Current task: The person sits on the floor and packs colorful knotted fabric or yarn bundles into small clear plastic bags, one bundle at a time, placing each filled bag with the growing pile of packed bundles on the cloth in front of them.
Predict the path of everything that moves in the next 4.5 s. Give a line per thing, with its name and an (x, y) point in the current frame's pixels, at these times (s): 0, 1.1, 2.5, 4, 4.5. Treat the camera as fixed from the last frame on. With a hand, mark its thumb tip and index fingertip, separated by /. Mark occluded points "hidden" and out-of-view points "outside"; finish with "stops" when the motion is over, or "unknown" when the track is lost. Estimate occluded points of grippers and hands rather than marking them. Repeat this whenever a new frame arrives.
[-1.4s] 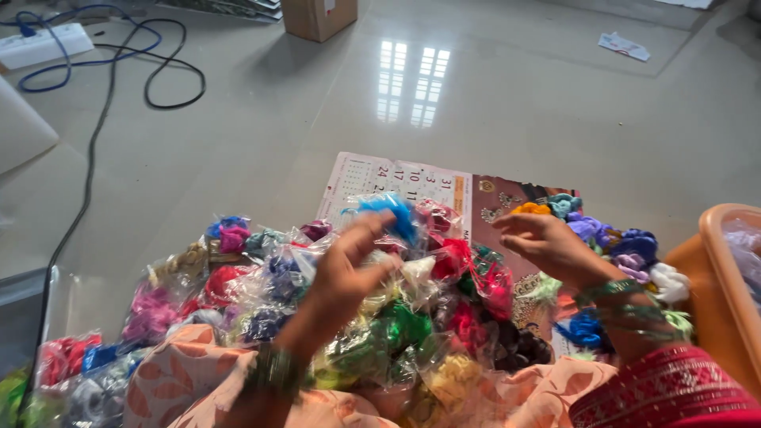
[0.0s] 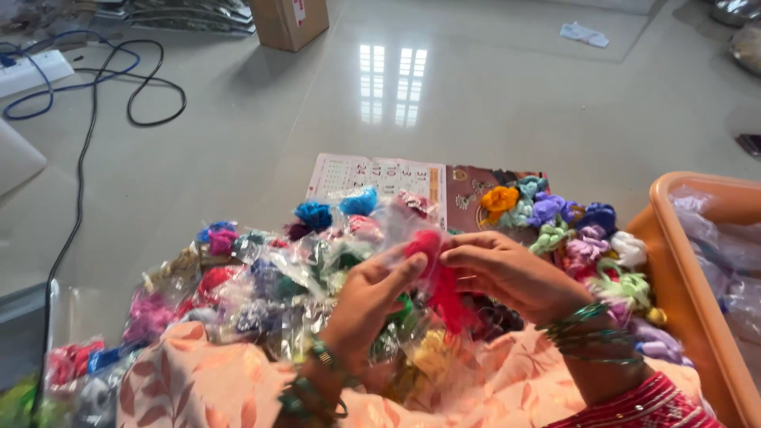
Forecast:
bagged pinkish-red yarn bundle: (430, 259) (407, 265) (412, 293) (422, 326) (422, 298)
left hand: (419, 270)/(418, 251) (387, 259)/(410, 257) (424, 307)/(429, 277) (428, 316)/(437, 301) (414, 295)/(413, 284)
right hand: (450, 253)/(439, 257) (412, 271)/(399, 261) (417, 314)/(400, 297) (410, 349)/(406, 326) (422, 311)/(418, 300)

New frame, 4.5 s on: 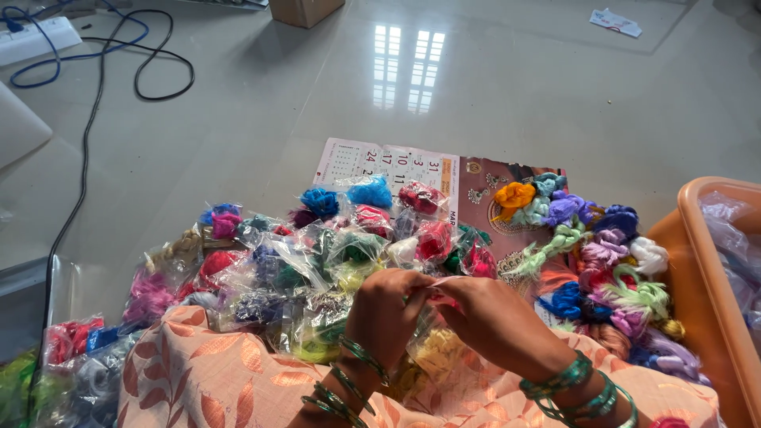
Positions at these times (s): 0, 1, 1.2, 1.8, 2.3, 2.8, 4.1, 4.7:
bagged pinkish-red yarn bundle: (438, 295) (355, 215) (352, 218) (337, 213) stops
bagged crimson-pink yarn bundle: (479, 262) (479, 262) (479, 262) (499, 274) (394, 202) stops
dark green knotted bundle: (470, 237) (470, 237) (470, 237) (470, 237) (470, 237) (454, 213) (362, 204) (362, 204)
small teal-green yarn bundle: (453, 258) (453, 258) (453, 258) (453, 258) (453, 258) (453, 258) (464, 240) (343, 219)
left hand: (430, 292)/(429, 280) (326, 215)/(329, 208) (319, 225)/(331, 226) (323, 232)/(323, 223) (335, 228)/(333, 219) (335, 231)/(333, 221) stops
right hand: (438, 310)/(433, 298) (495, 233)/(485, 220) (504, 226)/(496, 219) (498, 244)/(497, 241) (387, 229)/(380, 206) (469, 215)/(463, 202) (469, 253)/(478, 250) (365, 233)/(361, 220)

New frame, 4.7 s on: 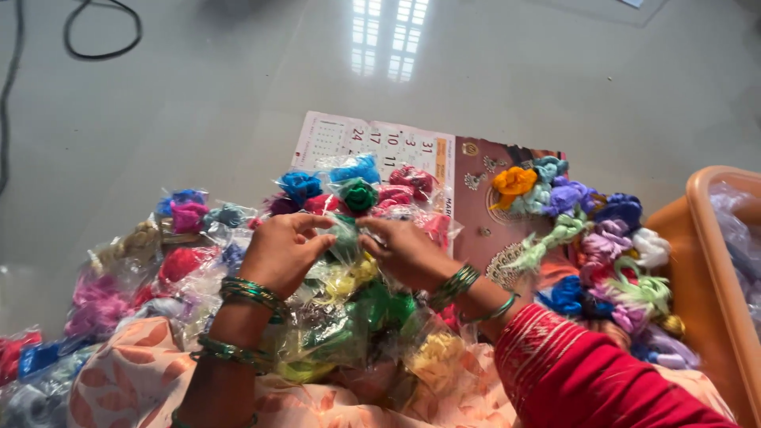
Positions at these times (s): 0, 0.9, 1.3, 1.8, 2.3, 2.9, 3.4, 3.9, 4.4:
bagged deep red yarn bundle: (448, 315) (459, 309) (450, 254) (416, 274) (238, 171) (256, 215) stops
bagged pale gold yarn bundle: (435, 355) (435, 355) (435, 355) (435, 355) (435, 355) (435, 355) (439, 353) (367, 248) (200, 250)
left hand: (331, 239)/(330, 224) (352, 237)/(351, 218) (395, 238)/(401, 238) (408, 273)/(420, 272) (223, 163)/(236, 145) (241, 201)/(248, 174) (417, 260)/(421, 229) (347, 242)/(355, 236) (206, 274)/(213, 258)
right hand: (369, 237)/(363, 221) (475, 306)/(473, 302) (475, 278)/(467, 269) (422, 330)/(409, 312) (447, 281)/(441, 253) (474, 262)/(474, 242) (442, 339)/(443, 329) (479, 267)/(468, 257) (484, 268)/(475, 261)

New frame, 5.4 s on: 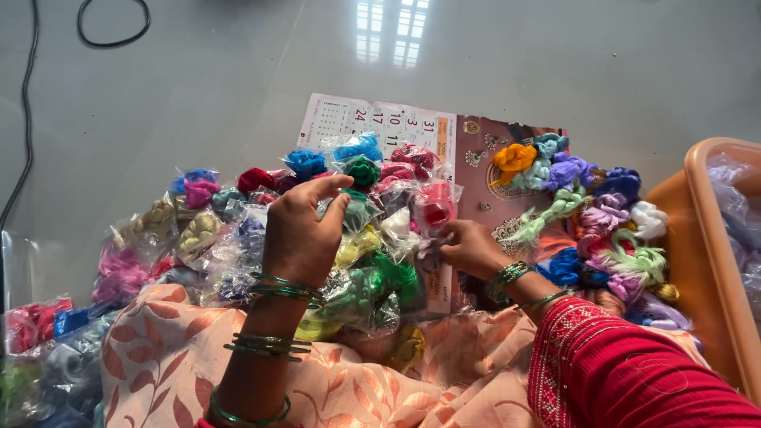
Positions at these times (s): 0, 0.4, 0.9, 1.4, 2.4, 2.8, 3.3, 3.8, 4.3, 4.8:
bagged grey-brown yarn bundle: (430, 251) (432, 248) (487, 240) (463, 235) (467, 237) (451, 222) (446, 221) (439, 236) (425, 243) (416, 225)
left hand: (348, 197)/(348, 180) (395, 220)/(398, 204) (464, 252)/(455, 222) (438, 235)/(440, 232) (442, 235)/(443, 234) (440, 236)/(440, 236) (434, 235)/(432, 232) (428, 240)/(437, 239) (430, 261)/(428, 242) (420, 242)/(421, 212)
right hand: (443, 251)/(438, 236) (442, 247)/(431, 236) (484, 243)/(475, 220) (495, 232)/(466, 212) (472, 253)/(454, 220) (454, 235)/(451, 212) (455, 230)/(453, 211) (472, 235)/(453, 220) (445, 260)/(437, 242) (456, 245)/(439, 218)

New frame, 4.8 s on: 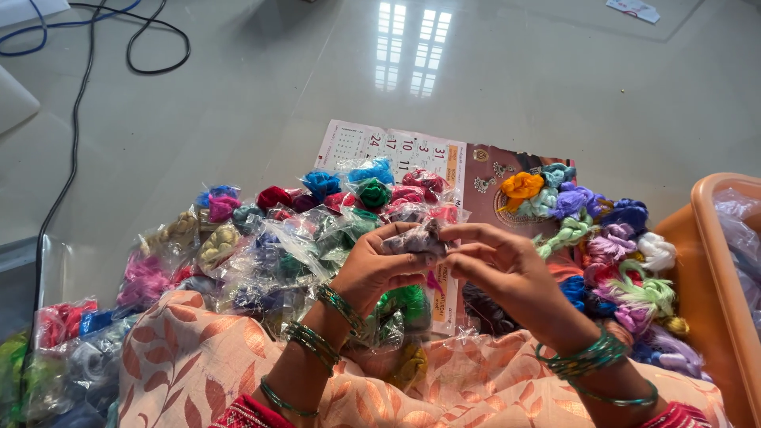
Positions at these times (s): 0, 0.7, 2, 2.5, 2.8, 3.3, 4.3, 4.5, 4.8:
bagged grey-brown yarn bundle: (417, 241) (431, 267) (192, 245) (196, 250) stops
left hand: (423, 259)/(426, 231) (438, 277)/(436, 253) (200, 251)/(197, 235) (243, 313)/(250, 298) (253, 343)/(250, 320) (254, 363)/(249, 344) (255, 374)/(243, 357) (252, 391)/(234, 367) (254, 419)/(235, 392)
right hand: (456, 263)/(441, 238) (425, 290)/(428, 262) (457, 281)/(449, 266) (487, 283)/(482, 269) (604, 323)/(609, 305) outside outside outside unknown

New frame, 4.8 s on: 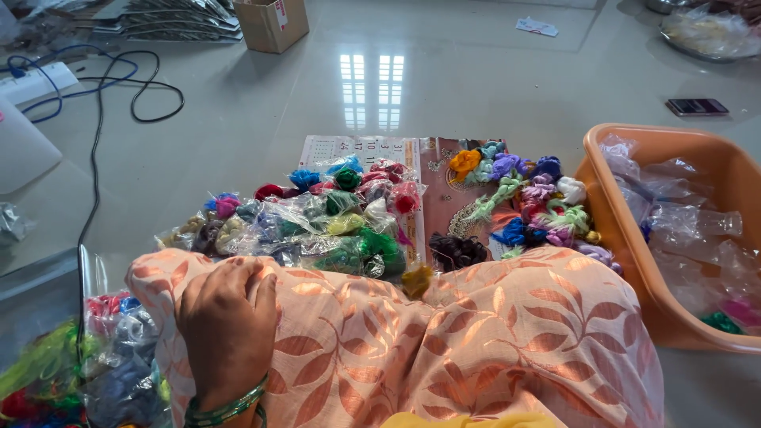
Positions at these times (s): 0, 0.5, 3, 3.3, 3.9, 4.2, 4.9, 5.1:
small empty clear plastic bag: hidden hidden (659, 298) (686, 256) (383, 211) stops
left hand: (271, 277)/(257, 264) (267, 296)/(254, 291) unknown

